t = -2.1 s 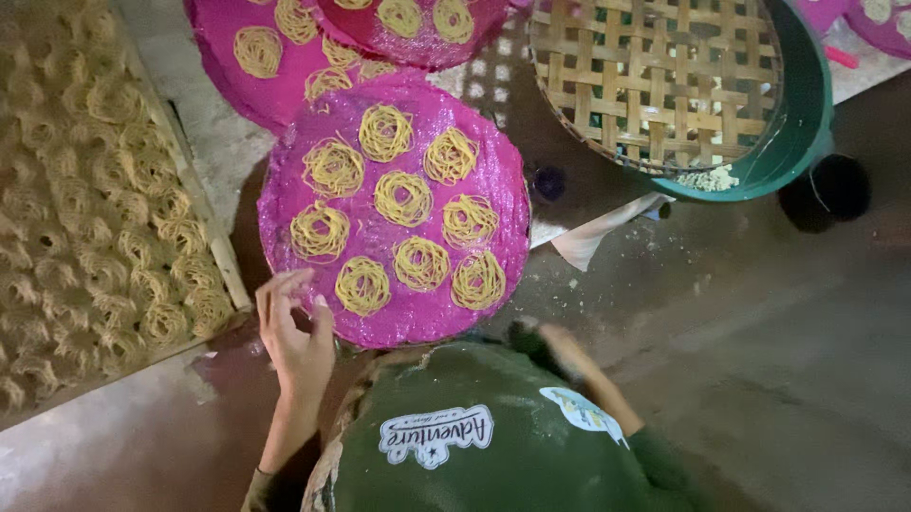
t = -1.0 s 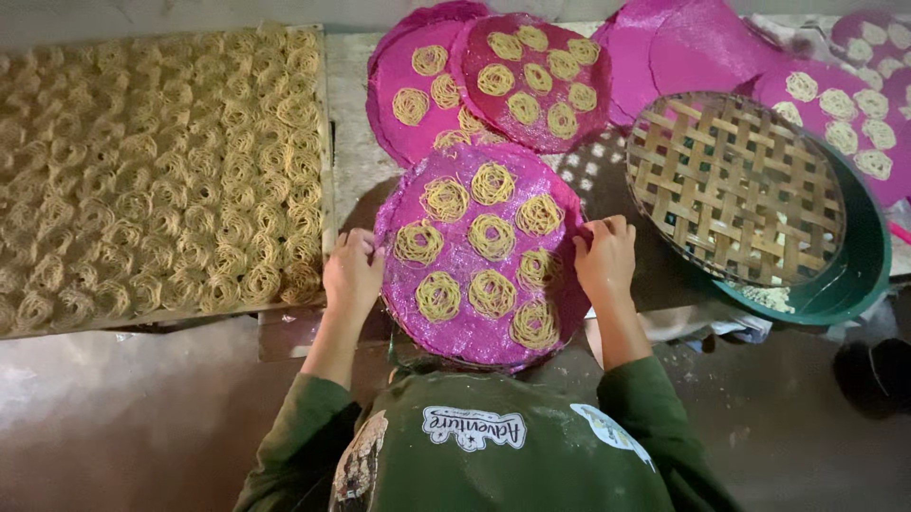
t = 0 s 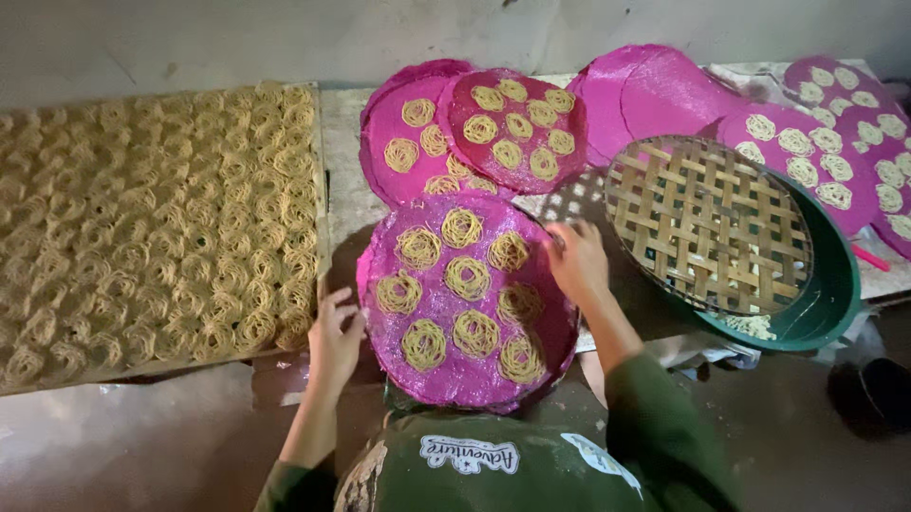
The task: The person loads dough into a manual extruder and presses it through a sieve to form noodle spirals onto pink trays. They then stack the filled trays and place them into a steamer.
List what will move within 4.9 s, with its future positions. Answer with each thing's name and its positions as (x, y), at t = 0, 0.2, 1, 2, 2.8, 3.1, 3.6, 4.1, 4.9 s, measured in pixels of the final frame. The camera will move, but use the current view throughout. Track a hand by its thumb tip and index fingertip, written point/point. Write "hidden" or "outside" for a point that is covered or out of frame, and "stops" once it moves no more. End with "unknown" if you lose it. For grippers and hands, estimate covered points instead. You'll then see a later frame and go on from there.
pink sheet with nine noodle spirals: (470, 299) (466, 295) (517, 82) (520, 149) stops
round woven bamboo tray: hidden hidden (470, 304) (599, 224) (709, 232) stops
small pink cup: hidden hidden hidden (419, 231) (427, 350) hidden hidden hidden hidden
small orange cup: hidden hidden hidden hidden (564, 295) (441, 379) (632, 322) hidden hidden
left hand: (363, 312)/(345, 293) (381, 336)/(367, 322) (361, 12)/(369, 36) (412, 258)/(408, 226) (433, 382)/(426, 327) (425, 408)/(413, 349) (419, 364)/(407, 329) (385, 308)/(368, 285) (403, 255)/(395, 248)
right hand: (545, 242)/(549, 226) (492, 200)/(499, 189) (634, 63)/(663, 33) (718, 290)/(713, 285) (550, 301)/(578, 263) (443, 407)/(434, 348) (607, 310)/(656, 300) (594, 308)/(610, 288) (575, 287)/(581, 287)

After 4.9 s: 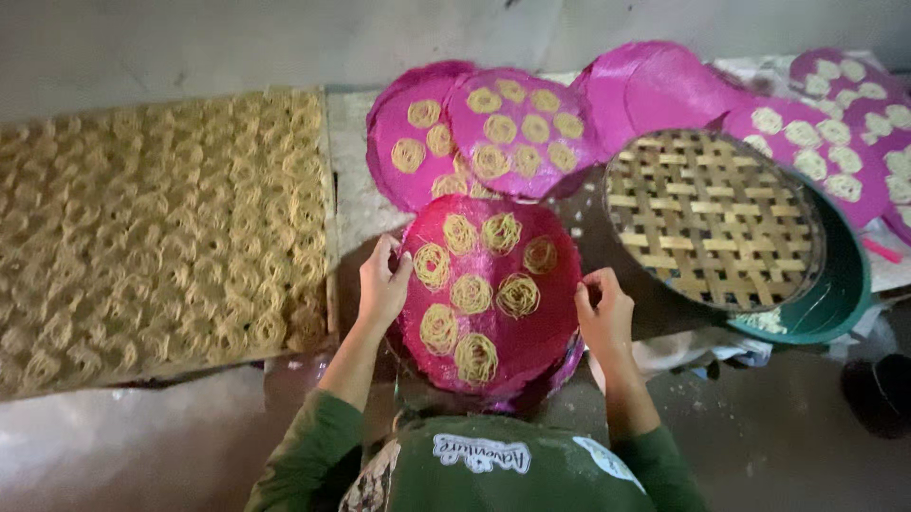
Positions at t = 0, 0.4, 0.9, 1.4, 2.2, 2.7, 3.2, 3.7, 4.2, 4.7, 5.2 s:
red-pink sheet with eight noodle spirals: (488, 292) (501, 113) (482, 146) stops
round woven bamboo tray: hidden (480, 306) (479, 310) (550, 257) (698, 223) stops
small blue cup: hidden hidden hidden hidden (406, 248) (437, 374) hidden hidden hidden hidden hidden
small blue cup: hidden hidden hidden hidden (566, 310) (487, 352) (536, 351) (627, 301) (632, 294) stops
left hand: (408, 256)/(399, 249) (395, 66)/(381, 62) (381, 295)/(372, 285) (385, 250)/(389, 235) (407, 255)/(385, 232) (440, 405)/(437, 346) (467, 401)/(443, 331) (414, 336)/(400, 306) (406, 299)/(393, 286) (407, 285)/(396, 272) (404, 308)/(391, 291)
right hand: (582, 285)/(588, 284) (643, 95)/(653, 84) (574, 357)/(582, 353) (670, 334)/(660, 330) (548, 322)/(580, 293) (473, 376)/(486, 324) (515, 361)/(550, 322) (601, 302)/(650, 296) (571, 330)/(586, 319) (579, 307)/(591, 290) (562, 287)/(567, 262)

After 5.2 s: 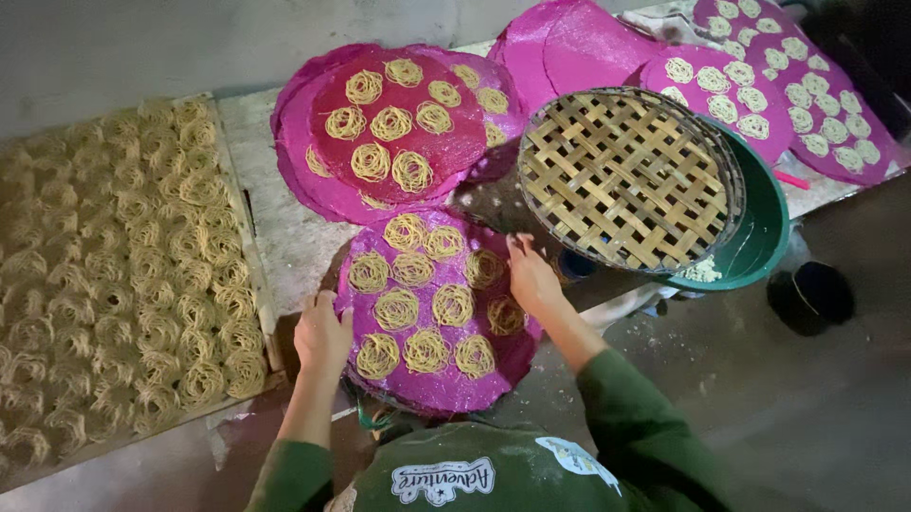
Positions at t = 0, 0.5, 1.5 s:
pink sheet with eleven noodle spirals: (434, 309) (435, 302) (381, 132)
right hand: (506, 262)/(507, 236) (503, 246)/(508, 242) (529, 319)/(539, 314)

